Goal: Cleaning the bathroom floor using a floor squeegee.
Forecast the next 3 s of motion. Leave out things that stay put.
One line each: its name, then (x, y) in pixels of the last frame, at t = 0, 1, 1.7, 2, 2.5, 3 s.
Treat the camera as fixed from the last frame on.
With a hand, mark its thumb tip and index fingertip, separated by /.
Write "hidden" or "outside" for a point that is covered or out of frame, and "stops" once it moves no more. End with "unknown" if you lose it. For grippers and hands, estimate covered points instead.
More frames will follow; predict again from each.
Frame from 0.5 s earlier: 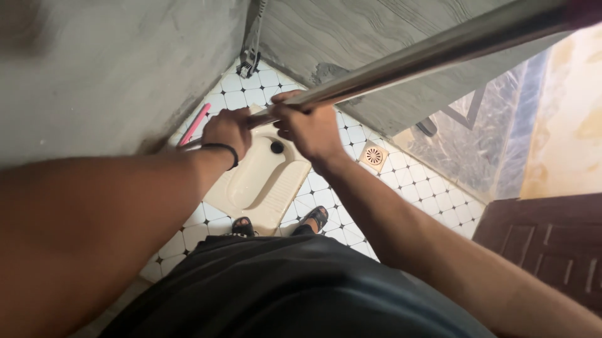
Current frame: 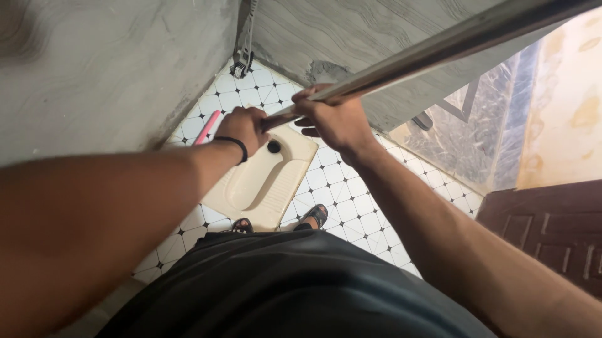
floor squeegee with long metal handle and pink head: (343, 90) (347, 96) (333, 101) (345, 88) (365, 60) (370, 45)
left hand: (269, 136)/(264, 119) (267, 140)/(265, 132) (249, 139)/(248, 129) (263, 133)/(261, 126) (279, 118)/(275, 111) (289, 114)/(283, 105)
right hand: (299, 104)/(295, 100) (300, 108)/(297, 105) (281, 120)/(278, 109) (299, 105)/(294, 97) (317, 85)/(313, 75) (323, 66)/(322, 64)

